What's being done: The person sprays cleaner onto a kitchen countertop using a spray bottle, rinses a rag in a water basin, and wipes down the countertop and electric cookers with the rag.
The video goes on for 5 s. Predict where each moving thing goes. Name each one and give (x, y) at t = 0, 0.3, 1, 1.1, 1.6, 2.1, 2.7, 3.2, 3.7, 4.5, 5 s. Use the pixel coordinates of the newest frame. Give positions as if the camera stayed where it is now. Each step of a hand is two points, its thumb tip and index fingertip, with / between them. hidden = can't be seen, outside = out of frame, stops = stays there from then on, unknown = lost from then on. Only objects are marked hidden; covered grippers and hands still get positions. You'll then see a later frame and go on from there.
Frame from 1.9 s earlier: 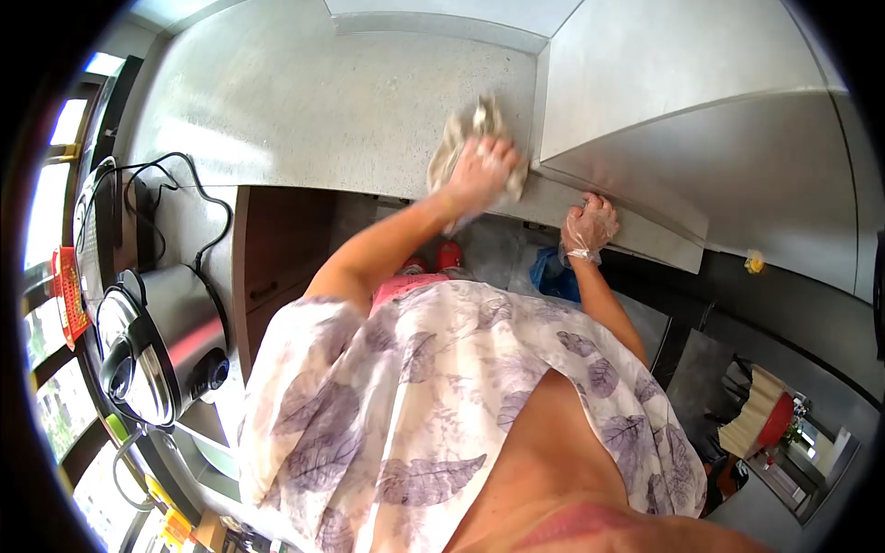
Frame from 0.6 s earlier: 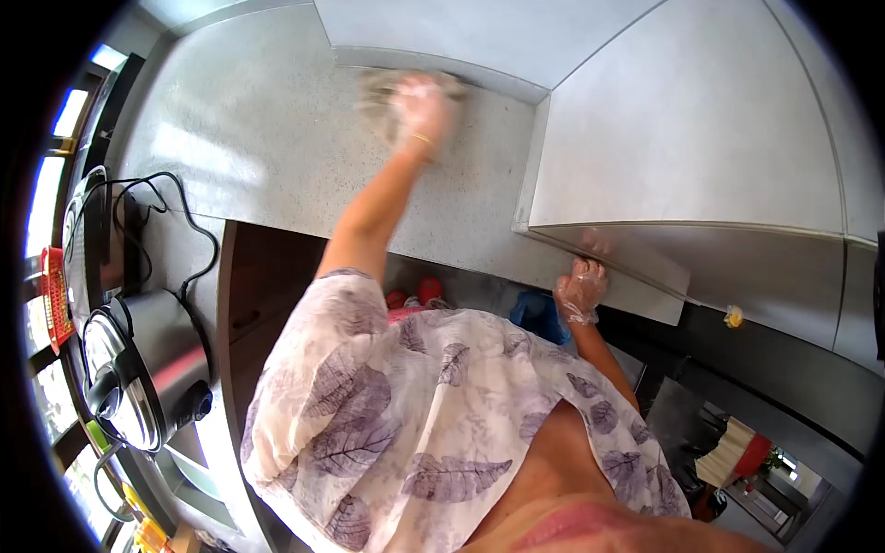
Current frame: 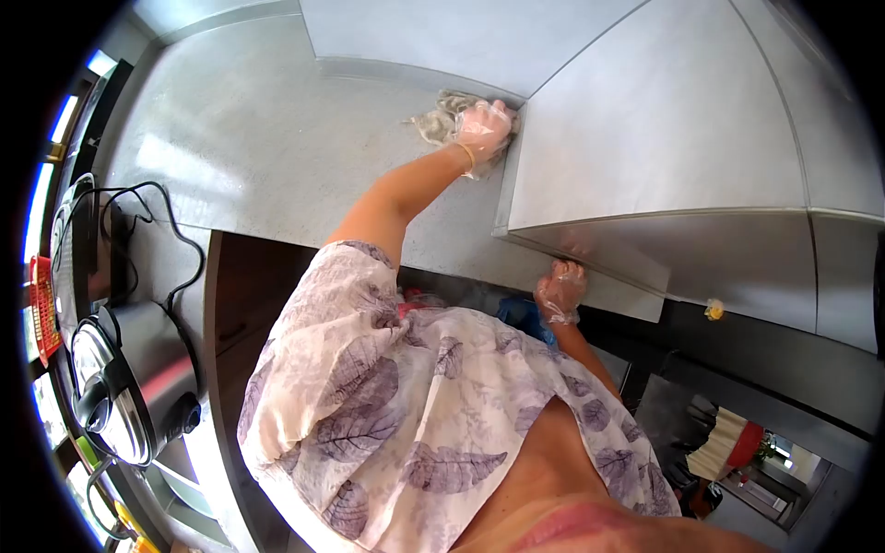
beige cleaning rag: (459, 127) (462, 128) (458, 145) (458, 138) (301, 130) (343, 153) (343, 153) (343, 153) (343, 153) (457, 149) (240, 175)
left hand: (495, 131)/(501, 117) (502, 120)/(502, 113) (504, 134)/(504, 123) (500, 127)/(500, 116) (314, 124)/(297, 99) (460, 118)/(449, 108) (477, 113)/(465, 102) (474, 113)/(462, 102) (428, 144)/(420, 111) (495, 152)/(489, 140) (266, 175)/(250, 149)

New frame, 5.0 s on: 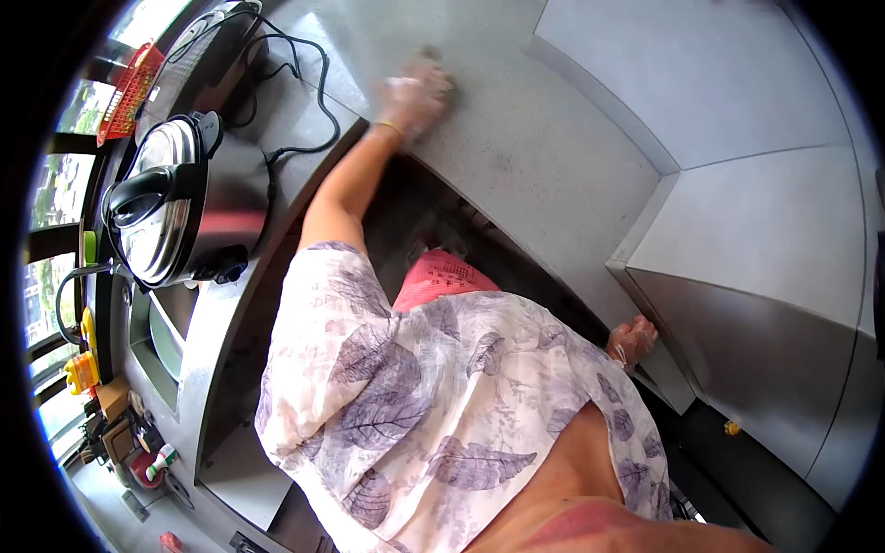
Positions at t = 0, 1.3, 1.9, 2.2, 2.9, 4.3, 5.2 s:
beige cleaning rag: (423, 86) outside outside outside outside outside outside
left hand: (445, 101)/(441, 71) (501, 12)/(516, 1) outside outside outside outside outside
right hand: (631, 326)/(638, 319) (536, 58)/(538, 57) (536, 61)/(538, 61) (536, 59)/(540, 57) (536, 60)/(540, 59) (540, 63)/(540, 60) (542, 65)/(542, 62)

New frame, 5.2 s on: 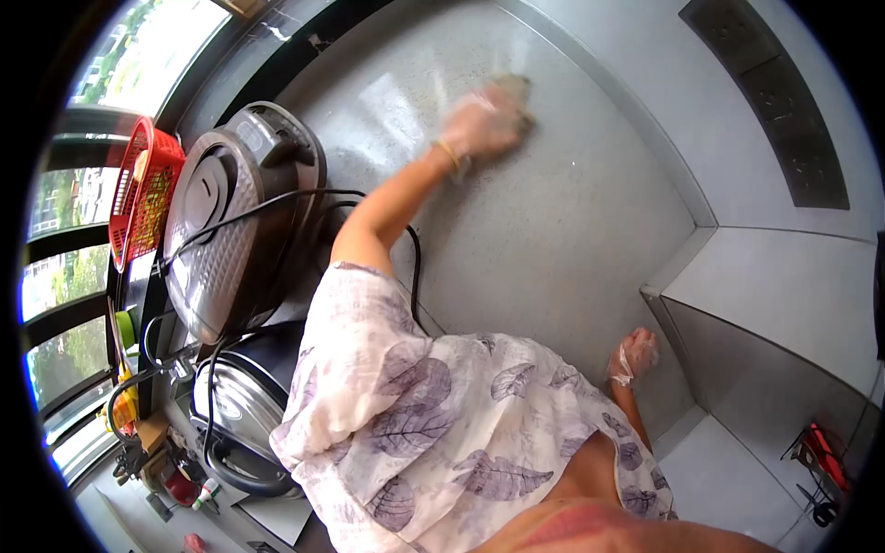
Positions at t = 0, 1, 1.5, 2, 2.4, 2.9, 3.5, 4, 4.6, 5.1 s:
beige cleaning rag: (503, 111) (465, 177) (372, 107) (491, 28) (608, 190) (358, 112) (524, 283) (420, 120) (634, 238) (516, 247)
left hand: (512, 131)/(514, 107) (473, 183)/(446, 156) (396, 89)/(372, 78) (496, 20)/(489, 15) (601, 187)/(625, 170) (392, 109)/(388, 108) (527, 295)/(524, 264) (436, 121)/(426, 118) (624, 259)/(649, 248) (515, 260)/(526, 240)
right hand: (633, 341)/(634, 339) (632, 339)/(635, 335) (633, 340)/(633, 339) (621, 342)/(631, 337) (630, 341)/(633, 337) (633, 339)/(634, 336) (625, 369)/(628, 363) (613, 434)/(625, 425) stops

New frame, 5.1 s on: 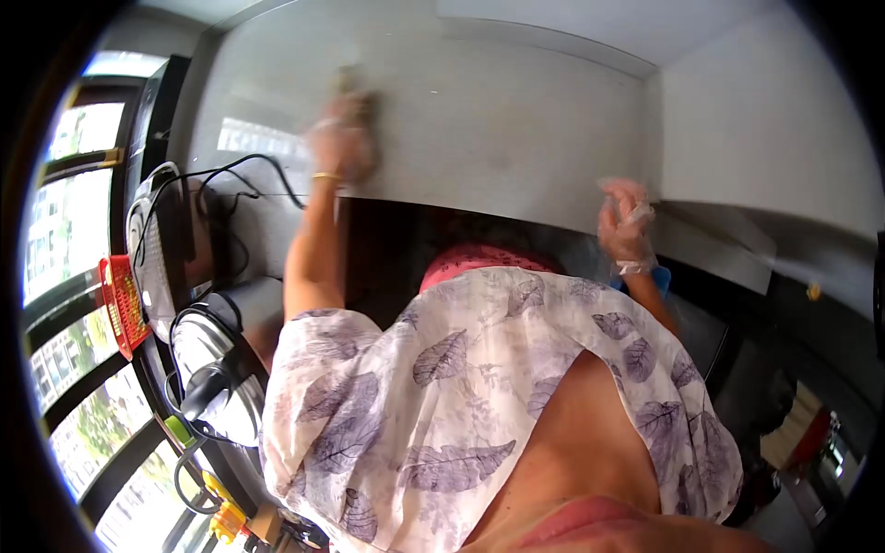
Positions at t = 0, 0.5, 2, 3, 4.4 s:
beige cleaning rag: (354, 122) (544, 118) (402, 247) (294, 81) (366, 387)
left hand: (360, 130)/(360, 111) (551, 134)/(544, 115) (350, 250)/(349, 226) (284, 288)/(277, 285) (364, 407)/(352, 403)
right hand: (610, 208)/(607, 189) (613, 265)/(611, 257) (413, 236)/(400, 191) (279, 118)/(267, 101) (367, 428)/(361, 417)

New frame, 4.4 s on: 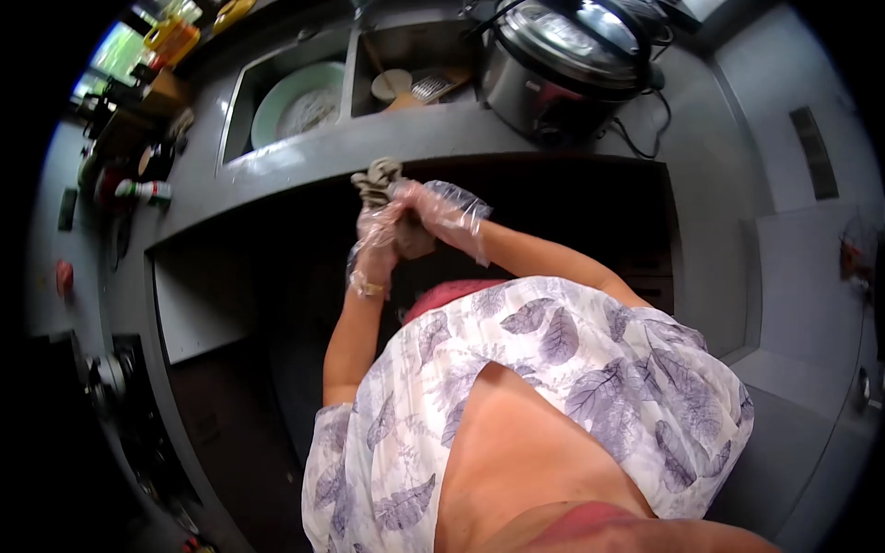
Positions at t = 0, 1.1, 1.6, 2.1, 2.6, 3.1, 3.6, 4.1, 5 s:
beige cleaning rag: (390, 200) (294, 161) stops
silver and black pressure cooker: (570, 64) (570, 64) (557, 59) (607, 76) (735, 131) (734, 144) (730, 146) (725, 160) (725, 160)
brown rice cooker: (619, 9) (619, 9) (619, 9) (619, 9) (619, 9) (619, 9) (619, 9) (619, 9) (582, 13)
left hand: (403, 195)/(394, 184) (454, 12)/(445, 30) (479, 4)/(477, 10) (540, 6)/(532, 17) (728, 63)/(721, 70) (743, 85)/(737, 89) (738, 88)/(734, 93) outside (496, 6)/(500, 23)
right hand: (396, 198)/(389, 193) (682, 125)/(675, 122) (641, 77)/(637, 71) (705, 102)/(698, 106) (789, 184)/(784, 183) (778, 194)/(770, 203) (774, 190)/(769, 193) (724, 169)/(717, 172) (662, 14)/(661, 29)

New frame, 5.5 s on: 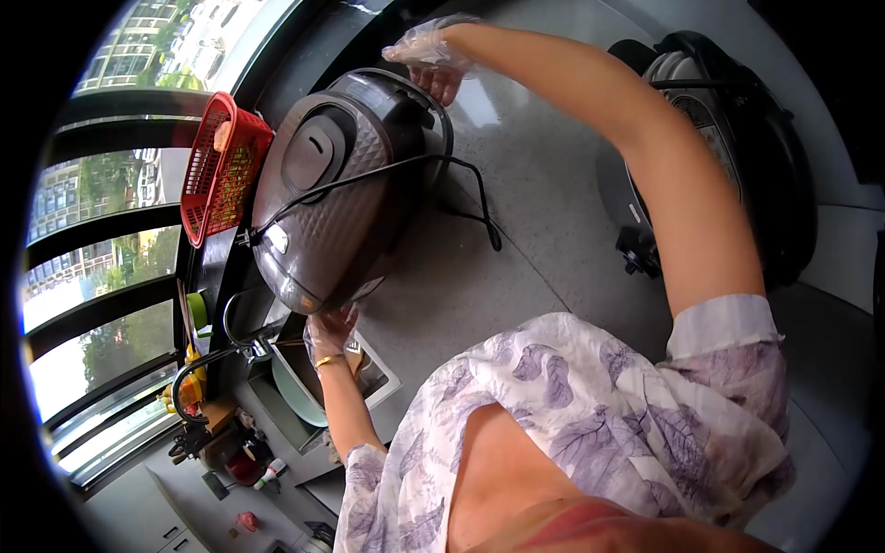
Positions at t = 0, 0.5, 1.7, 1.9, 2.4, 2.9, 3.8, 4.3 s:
beige cleaning rag: (332, 448) (332, 448) (332, 448) (332, 448) (343, 432) (327, 403) (239, 344) (157, 222)
brown rice cooker: (346, 191) (345, 191) (324, 277) (329, 261) (331, 207) (271, 425) stops
left hand: (313, 298)/(330, 291) (301, 301)/(319, 295) (333, 425)/(349, 409) (352, 433)/(361, 425) (349, 432)/(347, 440) (328, 447)/(319, 413) (230, 393)/(218, 376) (124, 229)/(138, 214)
right hand: (380, 56)/(417, 81) (332, 62)/(355, 62) (266, 210)/(281, 181) (259, 241)/(252, 184) (324, 107)/(335, 107) (389, 420)/(331, 380) (219, 341)/(166, 293) (248, 246)/(250, 170)

